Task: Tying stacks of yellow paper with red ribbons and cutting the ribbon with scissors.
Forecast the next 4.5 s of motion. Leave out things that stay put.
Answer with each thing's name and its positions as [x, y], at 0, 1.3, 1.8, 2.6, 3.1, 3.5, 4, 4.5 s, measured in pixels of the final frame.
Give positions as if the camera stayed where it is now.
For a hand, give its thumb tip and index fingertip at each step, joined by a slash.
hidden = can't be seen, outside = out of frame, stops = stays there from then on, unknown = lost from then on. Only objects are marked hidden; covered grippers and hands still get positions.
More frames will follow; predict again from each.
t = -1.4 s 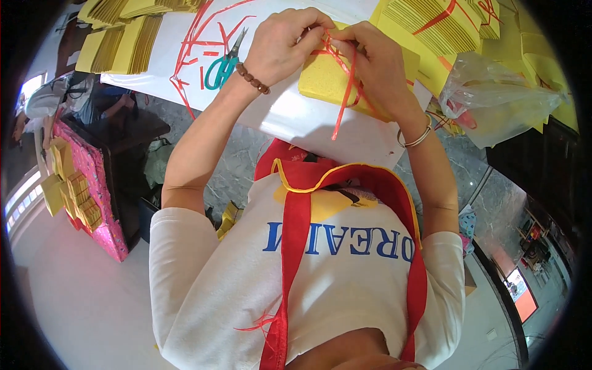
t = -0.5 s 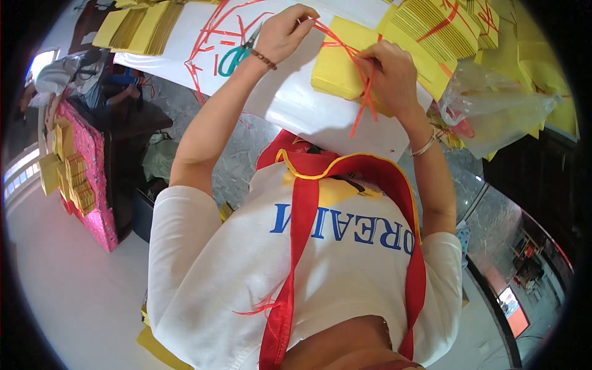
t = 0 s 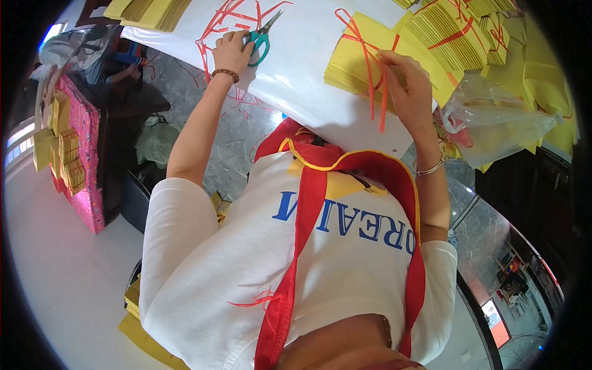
teal-handled scissors: [260, 40] [315, 117] [354, 112] [310, 34] [303, 38] [297, 44] stops
red ribbon with a bow: [364, 46] [388, 64] [392, 61] [374, 50] stops
pile of red ribbon scraps: [220, 20] [220, 20] [220, 20] [220, 20] [220, 20] [230, 19] outside [246, 2]
left hand: [252, 45]/[247, 34] [317, 132]/[334, 113] [364, 118]/[369, 110] [306, 49]/[302, 39] [297, 58]/[301, 44] [228, 46]/[232, 40] [227, 10]/outside [316, 103]/[325, 97]
right hand: [387, 68]/[383, 55] [396, 85]/[398, 81] [398, 98]/[398, 96] [278, 44]/[273, 44] [228, 25]/[236, 14] [233, 125]/[232, 115] [244, 151]/[239, 143] [298, 152]/[294, 145]

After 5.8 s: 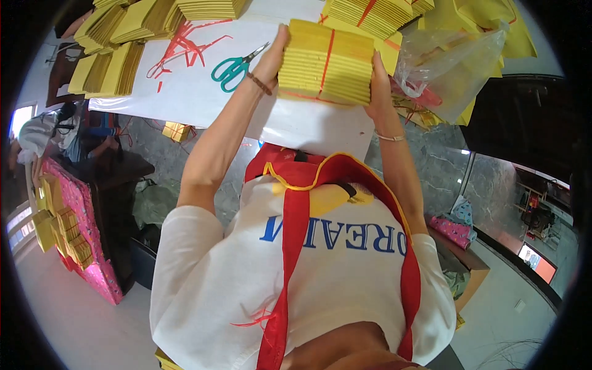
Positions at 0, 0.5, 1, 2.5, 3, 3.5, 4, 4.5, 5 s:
tied bundle of yellow paper: [327, 63] [327, 67] [323, 77] [379, 105] outside outside outside outside outside
red ribbon with a bow: [328, 57] [330, 62] [328, 71] [405, 116] outside outside outside outside outside
left hand: [284, 24]/[300, 31] [310, 44]/[282, 24] [288, 31]/[286, 26] [350, 89]/[346, 72] outside outside outside [341, 54]/[345, 54] [254, 45]/[258, 40]
right hand: [378, 51]/[359, 43] [365, 60]/[376, 50] [372, 60]/[373, 52] [432, 117]/[409, 99] [492, 17]/outside outside outside [340, 16]/[335, 10] [263, 17]/[260, 13]

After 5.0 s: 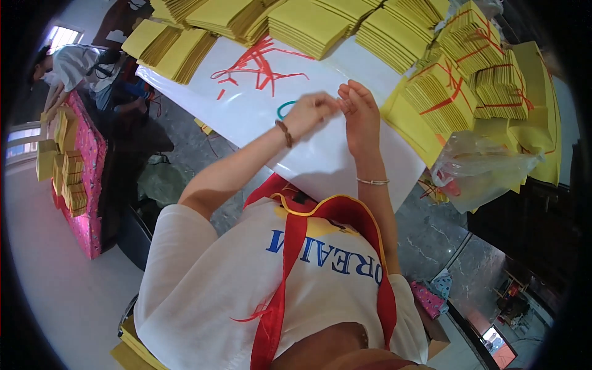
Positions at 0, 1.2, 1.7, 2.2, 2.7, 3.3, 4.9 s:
stack of yellow paper: [308, 27] [314, 32] [371, 79] [365, 144] [379, 148] [381, 139] [363, 145]
left hand: [331, 109]/[335, 103] [295, 25]/[288, 21] [326, 71]/[324, 31] [336, 156]/[339, 93] [347, 152]/[356, 100] [373, 160]/[364, 98] [348, 153]/[337, 148]
right hand: [353, 90]/[350, 82] [334, 22]/[321, 29] [387, 110]/[393, 96] [366, 178]/[398, 144] [385, 172]/[398, 153] [387, 170]/[402, 149] [381, 170]/[380, 157]

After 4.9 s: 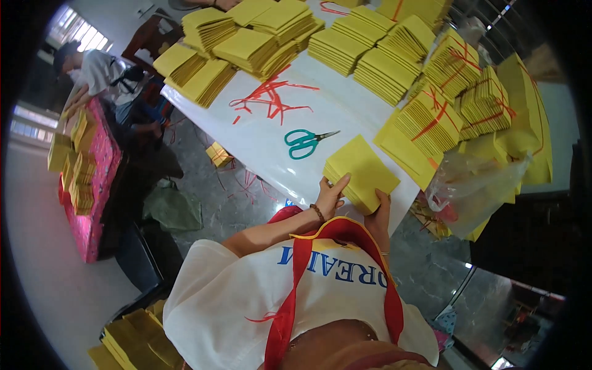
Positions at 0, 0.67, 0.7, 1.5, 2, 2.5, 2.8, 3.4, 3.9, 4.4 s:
stack of yellow paper: [361, 173] [370, 182] [370, 182] [357, 180] stops
stack of yellow paper: [208, 28] [197, 27] [199, 27] [205, 28] [208, 30] [199, 29] [247, 55] [264, 146] [263, 147] [263, 152]
left hand: [346, 176]/[336, 175] [196, 32]/[190, 45] [193, 26]/[180, 41] [194, 18]/[209, 20] [205, 27]/[202, 35] [183, 25]/[185, 24] [205, 69]/[216, 56] [260, 164]/[265, 150] [260, 168]/[265, 156] [242, 170]/[253, 126]
right hand: [376, 192]/[377, 182] [394, 197]/[390, 190] [397, 197]/[392, 190] [378, 167]/[381, 159] [273, 166]/[265, 153] [278, 165]/[274, 154] [304, 150]/[317, 130] [267, 170]/[301, 136] [262, 173]/[295, 141] [289, 164]/[300, 147]

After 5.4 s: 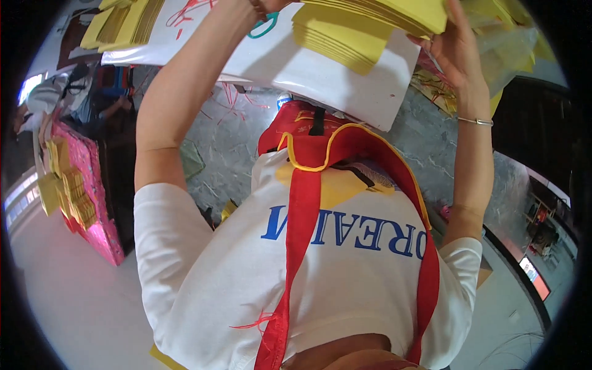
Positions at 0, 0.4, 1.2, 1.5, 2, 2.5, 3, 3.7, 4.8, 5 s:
stack of yellow paper: [384, 11] [368, 19] [364, 22] [356, 16] [353, 19] [361, 23] [360, 27] [375, 17] [365, 12] [365, 12]
long red ribbon: hidden hidden hidden hidden hidden hidden hidden hidden [513, 58] [469, 41]
left hand: outside outside outside/[339, 2] outside/[333, 7] outside [353, 12]/outside [348, 11]/outside outside [532, 42]/[522, 28] unknown
right hand: outside [415, 24]/[397, 23] [411, 33]/[392, 33] [406, 36]/[386, 37] [392, 41]/[398, 15] [444, 31]/[439, 21] [448, 47]/[446, 46] [443, 55]/[443, 54] [522, 34]/[514, 24] [518, 51]/[514, 43]

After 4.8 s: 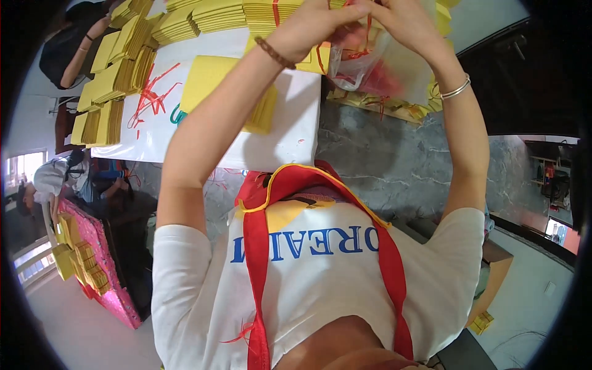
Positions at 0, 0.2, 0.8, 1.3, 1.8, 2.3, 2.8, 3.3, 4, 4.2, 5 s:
stack of yellow paper: [259, 116] [259, 116] [259, 116] [259, 116] [259, 116] [259, 116] [259, 116] [259, 116] [259, 116] [259, 116] [270, 122]
stack of yellow paper: [222, 88] [222, 88] [222, 88] [222, 88] [222, 88] [222, 88] [222, 88] [222, 88] [222, 88] [222, 88] [245, 87]
long red ribbon: [364, 32] [285, 62] [66, 152] [257, 89] [177, 103] [148, 88] [201, 28] [222, 50] [235, 75] [232, 80] [252, 91]
left hand: outside outside [55, 257]/[55, 246] [108, 118]/[102, 94] [103, 47]/[126, 22] [124, 110]/[137, 97] [166, 71]/[178, 67] [206, 68]/[219, 68] [214, 119]/[224, 117] [214, 123]/[224, 121] [230, 137]/[237, 134]
right hand: outside [374, 18]/[372, 13] outside outside [355, 1]/outside outside [277, 9]/outside [221, 22]/[220, 39] [236, 33]/[240, 43] [233, 43]/[240, 54] [254, 53]/[256, 66]

